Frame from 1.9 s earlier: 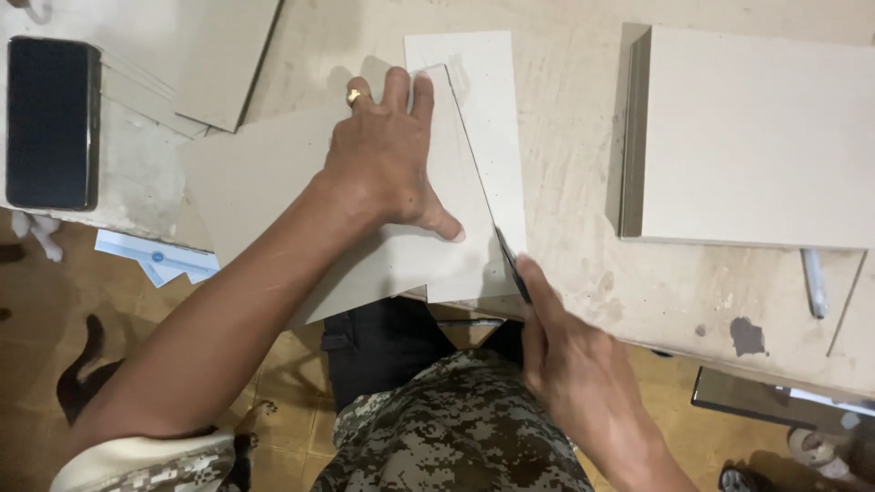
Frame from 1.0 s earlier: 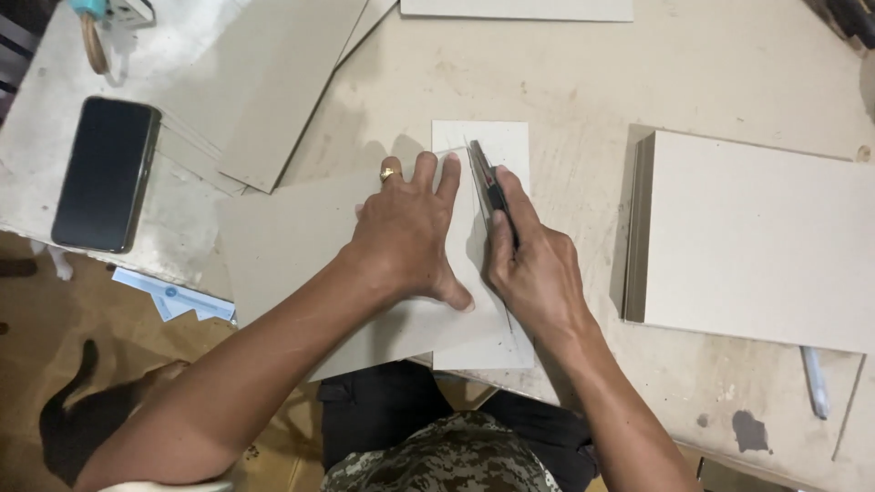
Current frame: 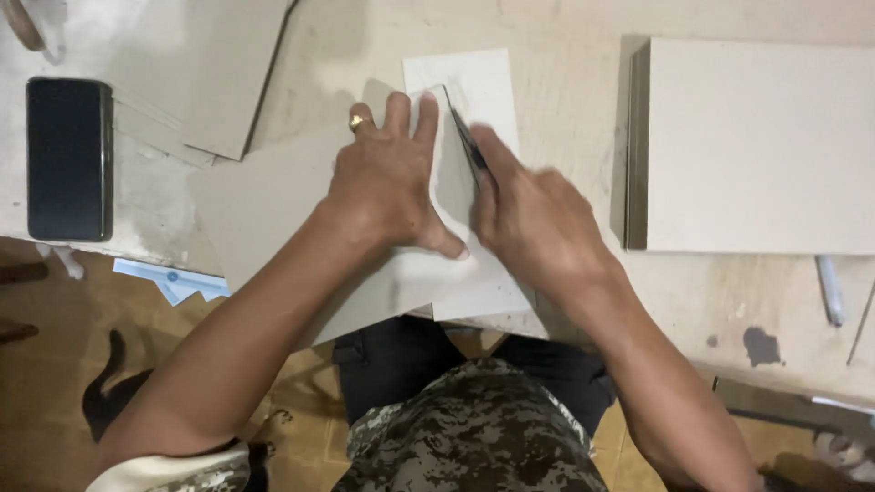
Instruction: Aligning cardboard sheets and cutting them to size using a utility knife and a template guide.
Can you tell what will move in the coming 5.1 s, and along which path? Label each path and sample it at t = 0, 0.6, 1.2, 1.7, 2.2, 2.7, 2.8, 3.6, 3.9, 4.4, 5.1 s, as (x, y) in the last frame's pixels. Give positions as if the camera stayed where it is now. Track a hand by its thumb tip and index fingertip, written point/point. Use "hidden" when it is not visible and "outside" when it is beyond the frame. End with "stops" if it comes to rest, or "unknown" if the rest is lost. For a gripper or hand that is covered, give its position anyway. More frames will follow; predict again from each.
black utility knife: (476, 159) (535, 324) (490, 163) (472, 141) (477, 163) (536, 332) (538, 332) (552, 225) (498, 155) (534, 119) (517, 138)
left hand: (457, 259)/(424, 101) (467, 257)/(428, 97) (442, 258)/(416, 122) (450, 259)/(417, 115) (464, 257)/(420, 100) (468, 259)/(422, 105) (468, 259)/(423, 104) (466, 260)/(422, 101) (467, 262)/(426, 102) (468, 257)/(425, 102) (468, 262)/(435, 113)
right hand: (487, 179)/(474, 128) (548, 367)/(542, 299) (501, 193)/(492, 137) (482, 160)/(470, 108) (479, 179)/(469, 143) (544, 373)/(542, 305) (549, 374)/(547, 305) (555, 254)/(565, 197) (502, 182)/(501, 127) (528, 146)/(541, 91) (526, 164)/(527, 118)

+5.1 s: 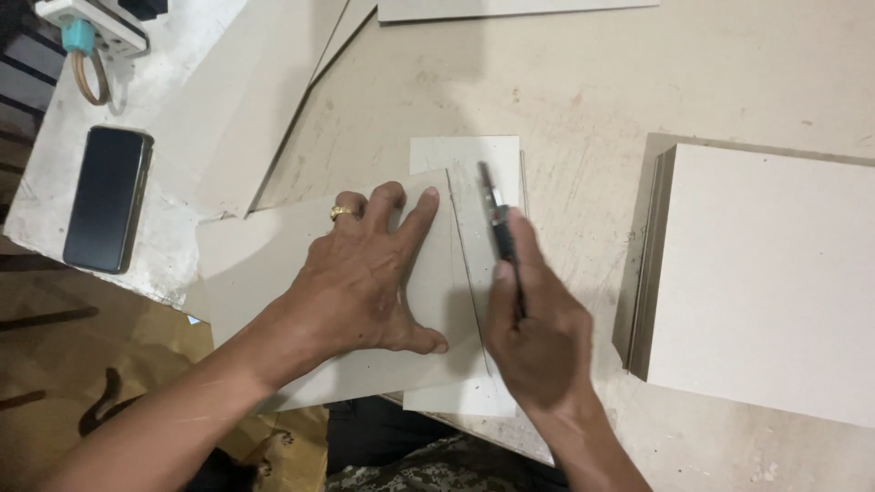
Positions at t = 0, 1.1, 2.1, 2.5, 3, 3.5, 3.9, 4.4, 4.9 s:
black utility knife: (503, 241) (460, 281) (509, 440) (587, 427) (500, 283) (462, 227) (452, 223) (480, 318) (519, 342)
right hand: (509, 270)/(517, 221) (456, 310)/(467, 256) outside/(517, 419) (581, 470)/(607, 399) (497, 319)/(507, 255) (462, 259)/(470, 197) (455, 254)/(459, 192) (484, 352)/(494, 285) (520, 385)/(539, 316)

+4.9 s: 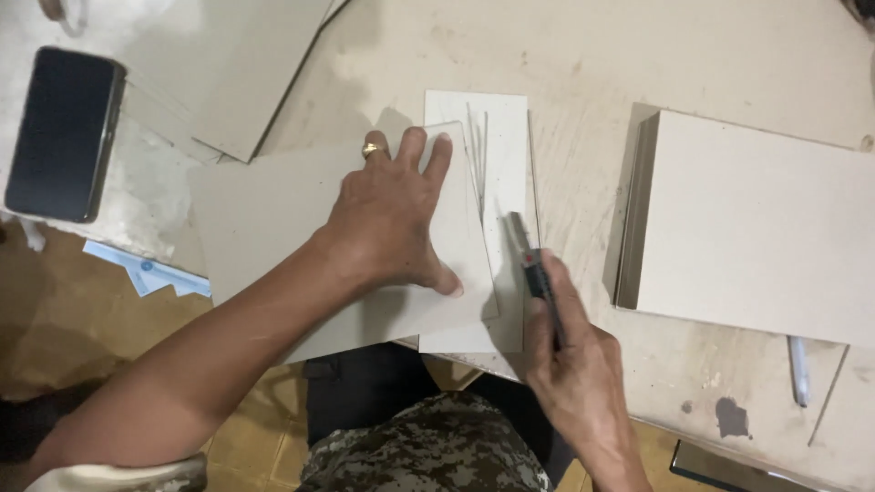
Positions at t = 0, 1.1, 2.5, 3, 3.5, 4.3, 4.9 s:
black utility knife: (537, 279) (518, 357) (502, 276) (587, 356) (504, 286) (569, 281) hidden
bunch of grey cardboard sheets: (344, 243) (344, 243) (344, 243) (344, 243) (344, 243) (343, 250) (282, 270)
left hand: (459, 296)/(442, 141) (458, 296)/(441, 140) (459, 292)/(479, 179) (458, 299)/(480, 182) (458, 299)/(461, 155) (442, 293)/(412, 225) (192, 410)/(198, 348)
right hand: (540, 316)/(554, 256) (517, 402)/(523, 333) (507, 319)/(511, 259) (564, 388)/(573, 328) (513, 317)/(519, 261) (561, 313)/(573, 260) (474, 285)/(509, 243)

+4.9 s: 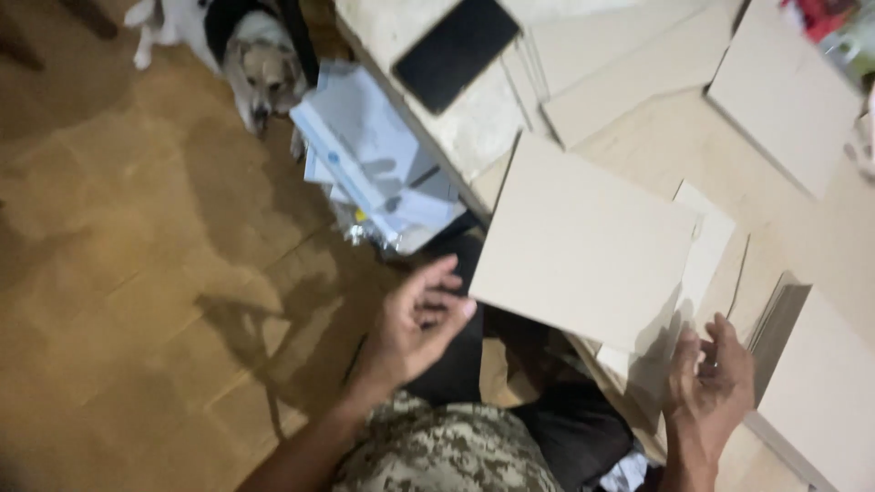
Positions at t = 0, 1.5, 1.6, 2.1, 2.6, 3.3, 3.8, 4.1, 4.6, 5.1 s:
bunch of grey cardboard sheets: (585, 243) (581, 235) (582, 233) (592, 246) (548, 242) (582, 307) (653, 171) (654, 176) (660, 164) (612, 169)
left hand: (466, 307)/(453, 260) (486, 309)/(470, 263) (487, 308)/(470, 262) (499, 318)/(481, 267) (503, 288)/(469, 237) (427, 337)/(418, 320) (632, 187)/(627, 130) (639, 177)/(626, 98) (648, 167)/(640, 96) (597, 171)/(591, 105)
right hand: (691, 331)/(718, 316) (668, 302)/(701, 289) (668, 302)/(700, 288) (684, 311)/(711, 292) (755, 412)/(773, 389) (631, 431)/(618, 433) (692, 238)/(700, 194) (678, 227)/(699, 186) (675, 213)/(682, 198) (649, 224)/(648, 214)

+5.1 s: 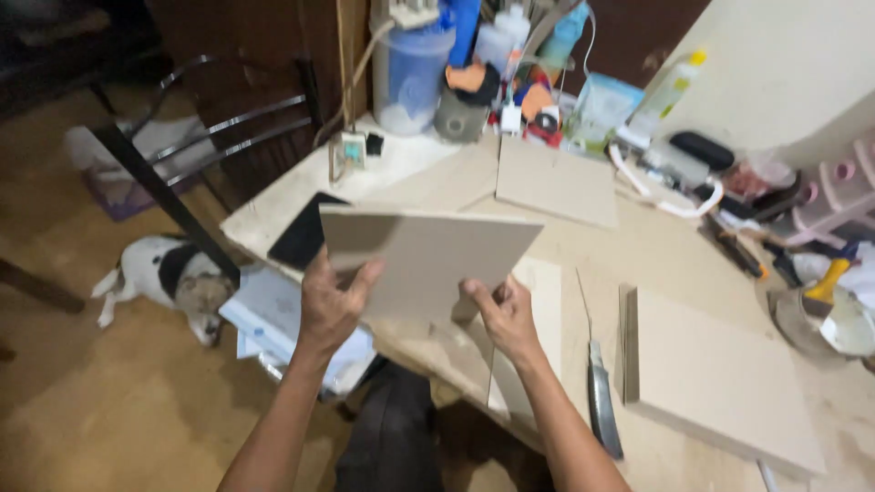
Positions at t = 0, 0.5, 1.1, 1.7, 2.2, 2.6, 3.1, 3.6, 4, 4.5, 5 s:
bunch of grey cardboard sheets: (424, 265) (419, 273) (423, 277) (414, 270) (438, 282) (457, 276) (473, 271) (465, 270) (466, 234) (468, 234) (461, 254)
left hand: (380, 269)/(356, 236) (377, 269)/(345, 228) (382, 275)/(352, 236) (366, 269)/(306, 227) (373, 274)/(337, 238) (371, 273)/(348, 242) (377, 268)/(352, 234) (374, 266)/(355, 231) (396, 258)/(387, 238) (396, 274)/(381, 244) (393, 272)/(389, 247)
right hand: (479, 292)/(479, 286) (533, 246)/(527, 228) (531, 249)/(543, 209) (512, 296)/(503, 298) (504, 309)/(496, 306) (503, 315)/(515, 286) (501, 303)/(534, 318) (492, 306)/(532, 331) (503, 271)/(510, 258) (484, 294)/(495, 287) (482, 292)/(505, 308)

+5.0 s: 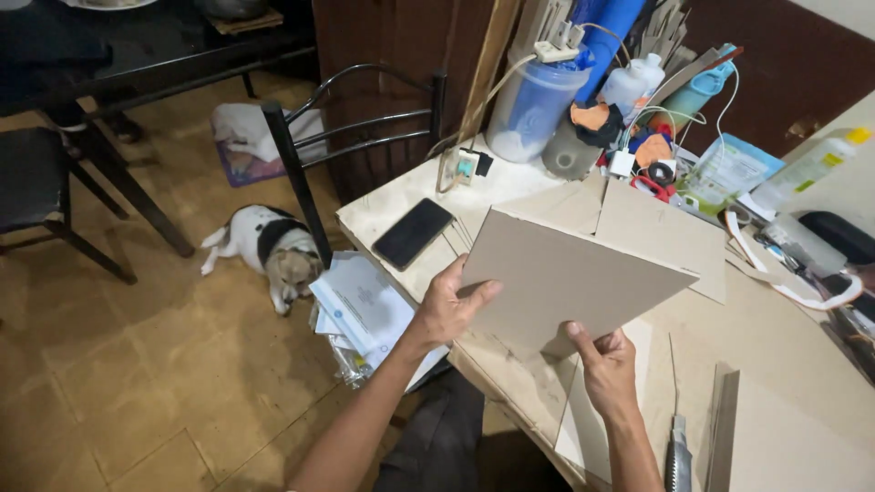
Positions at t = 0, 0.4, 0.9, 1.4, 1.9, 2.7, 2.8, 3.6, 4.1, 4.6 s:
bunch of grey cardboard sheets: (563, 283) (559, 287) (545, 292) (543, 285) (539, 294) (591, 335) (595, 336) (585, 300) (542, 357) (539, 357)
left hand: (498, 284)/(494, 260) (496, 284)/(478, 245) (485, 286)/(466, 248) (497, 275)/(483, 235) (487, 282)/(482, 267) (535, 322)/(530, 329) (539, 324)/(537, 328) (551, 278)/(567, 235) (553, 325)/(573, 305) (557, 323)/(568, 305)
right hand: (572, 327)/(593, 349) (595, 335)/(625, 310) (610, 339)/(645, 319) (608, 328)/(602, 314) (604, 334)/(597, 338) (639, 365)/(669, 352) (649, 362)/(674, 353) (588, 431)/(586, 421) (521, 467)/(502, 436) outside

